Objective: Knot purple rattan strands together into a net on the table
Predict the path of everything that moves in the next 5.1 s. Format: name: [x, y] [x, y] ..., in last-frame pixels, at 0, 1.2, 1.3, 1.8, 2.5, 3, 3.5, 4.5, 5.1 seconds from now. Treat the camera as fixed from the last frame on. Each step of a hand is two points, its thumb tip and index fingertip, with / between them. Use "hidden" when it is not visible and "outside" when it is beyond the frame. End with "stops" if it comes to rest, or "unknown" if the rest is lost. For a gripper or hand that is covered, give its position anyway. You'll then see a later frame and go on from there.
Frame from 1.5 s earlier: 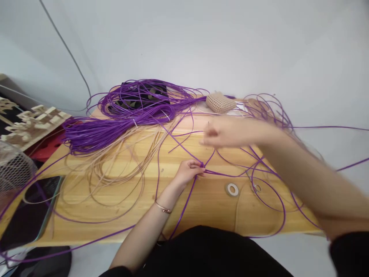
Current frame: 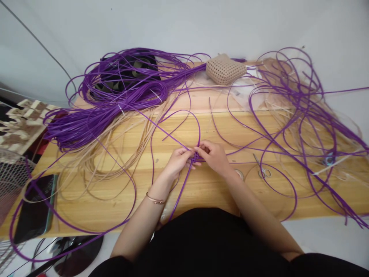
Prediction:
left hand: [196, 151]/[198, 153] [194, 150]/[196, 151] [193, 150]/[196, 151] [192, 148]/[195, 150] [200, 162]/[198, 153] [201, 162]/[198, 151] [201, 161]/[199, 154] stops

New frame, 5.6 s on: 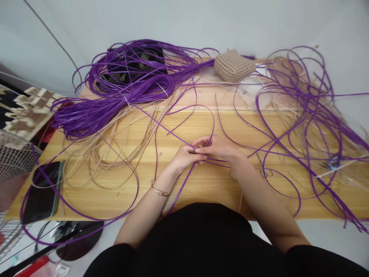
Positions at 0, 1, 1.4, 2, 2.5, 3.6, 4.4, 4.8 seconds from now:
left hand: [207, 158]/[205, 157] [205, 151]/[204, 152] [204, 151]/[203, 151] [200, 151]/[200, 151] [199, 151]/[200, 152] [200, 151]/[200, 152] [201, 148]/[203, 149] [202, 152]/[204, 153]
right hand: [194, 152]/[193, 149] [201, 145]/[205, 152] [200, 143]/[204, 150] [204, 142]/[206, 150] [202, 149]/[204, 152] [201, 149]/[204, 153] [201, 147]/[207, 150] [202, 146]/[208, 150]

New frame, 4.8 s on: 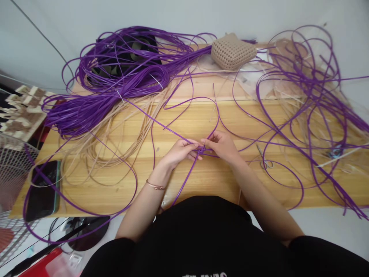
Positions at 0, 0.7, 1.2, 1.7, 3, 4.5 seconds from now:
left hand: [200, 145]/[203, 147] [207, 153]/[206, 149] [202, 147]/[200, 147] [201, 146]/[200, 149] [198, 138]/[194, 148] [194, 149]/[195, 138]
right hand: [200, 140]/[206, 143] [193, 142]/[201, 146] [200, 148]/[203, 149] [199, 149]/[202, 150] [200, 155]/[205, 158] [202, 146]/[201, 143]

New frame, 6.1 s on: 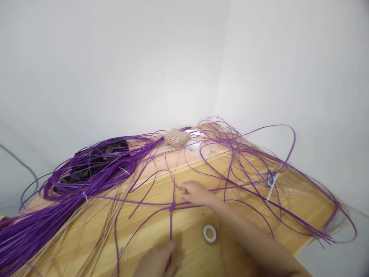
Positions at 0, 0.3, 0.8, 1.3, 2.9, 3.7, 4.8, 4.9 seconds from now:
knotted purple rattan piece: [172, 206] [173, 208] [172, 212] [173, 218] hidden hidden [181, 230] [181, 230]
right hand: [180, 196]/[183, 196] [175, 186]/[175, 170] [171, 170]/[174, 173] [208, 177]/[205, 174] [279, 207]/[275, 199] [264, 193]/[259, 190] [265, 193]/[262, 195] [265, 193]/[262, 194]

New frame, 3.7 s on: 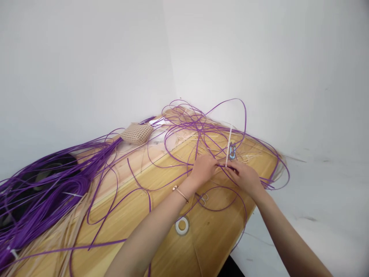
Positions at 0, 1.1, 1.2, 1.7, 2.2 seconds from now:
long single purple rattan strand: hidden hidden hidden [216, 162] [195, 151]
left hand: [217, 164]/[219, 166] [216, 164]/[217, 165] [216, 164]/[217, 165] [213, 161]/[217, 163] [191, 149]/[194, 150]
right hand: [225, 168]/[221, 166] [226, 168]/[224, 170] [225, 168]/[224, 169] [223, 167]/[224, 170] [228, 167]/[228, 170]

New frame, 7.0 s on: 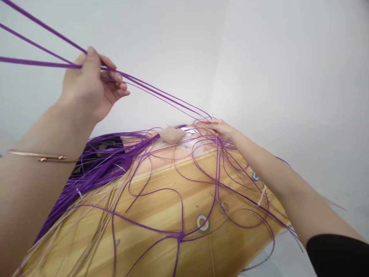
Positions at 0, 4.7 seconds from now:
right hand: [203, 127]/[199, 124] [210, 195]/[209, 195]

